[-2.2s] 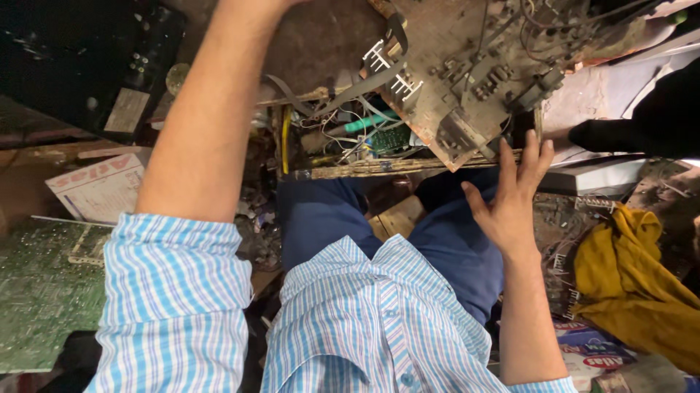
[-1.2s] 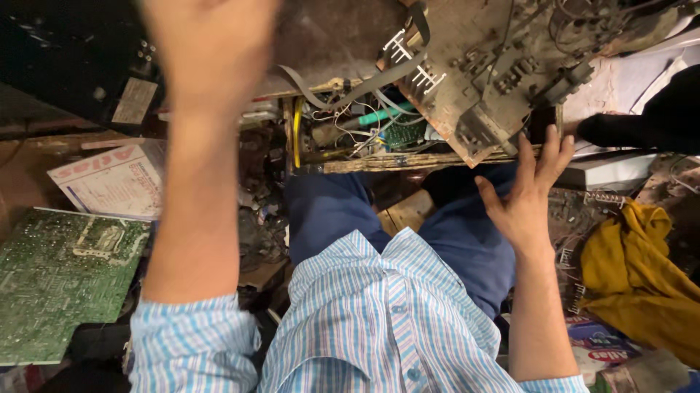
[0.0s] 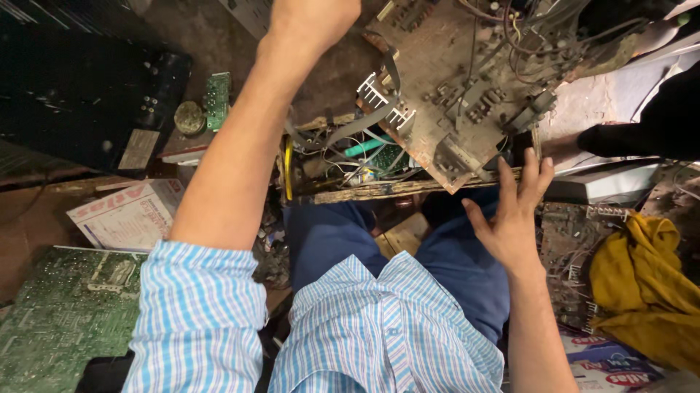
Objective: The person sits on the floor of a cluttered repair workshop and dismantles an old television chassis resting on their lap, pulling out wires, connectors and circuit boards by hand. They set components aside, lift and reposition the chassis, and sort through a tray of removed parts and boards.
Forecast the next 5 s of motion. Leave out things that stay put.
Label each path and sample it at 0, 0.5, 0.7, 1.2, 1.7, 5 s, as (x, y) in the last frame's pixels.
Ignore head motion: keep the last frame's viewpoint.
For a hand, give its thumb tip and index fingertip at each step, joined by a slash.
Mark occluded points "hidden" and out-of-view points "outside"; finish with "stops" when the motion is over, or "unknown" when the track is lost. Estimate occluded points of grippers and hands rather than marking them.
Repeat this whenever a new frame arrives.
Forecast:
right hand: (468, 204)/(501, 162) (472, 205)/(508, 163) (482, 203)/(520, 160) (496, 212)/(536, 167) (526, 197)/(555, 163) (576, 130)/(573, 145)

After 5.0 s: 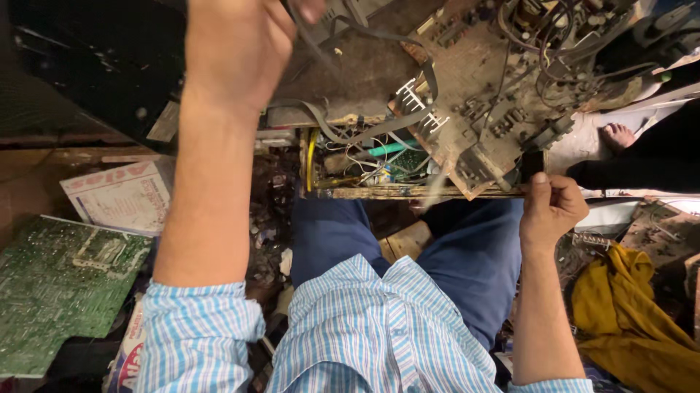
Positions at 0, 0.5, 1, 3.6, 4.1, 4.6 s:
right hand: (542, 175)/(539, 187) (558, 187)/(559, 184) (527, 188)/(536, 164) (648, 228)/(620, 237) (640, 225)/(613, 233) (625, 214)/(602, 220)

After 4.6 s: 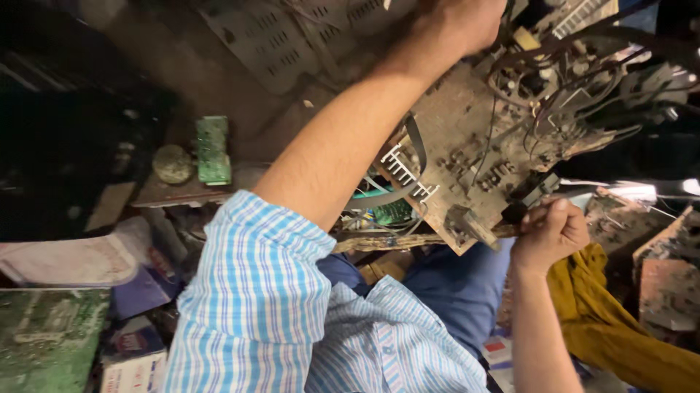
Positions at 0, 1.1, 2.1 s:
dusty brown television chassis board: (487, 126) (487, 126) (488, 108)
right hand: (567, 204)/(547, 209) (636, 135)/(623, 134) (633, 69)/(625, 68)

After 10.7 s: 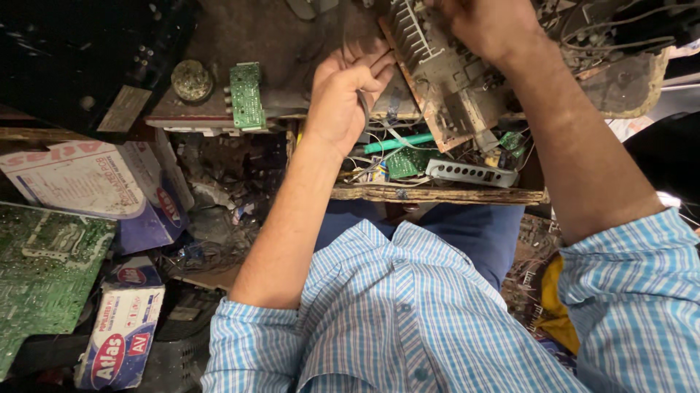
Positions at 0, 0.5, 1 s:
flat grey ribbon cable: (363, 100) (354, 37) (354, 19)
left hand: (373, 83)/(377, 46) (379, 74)/(379, 28) (388, 59)/(387, 30)

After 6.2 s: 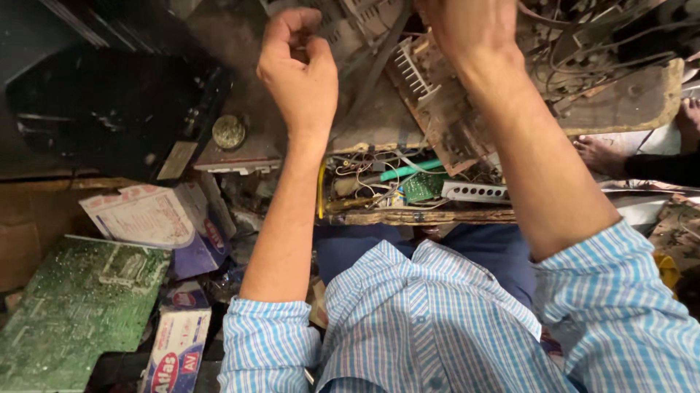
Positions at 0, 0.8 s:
left hand: (313, 37)/(314, 17) (314, 30)/(301, 27)

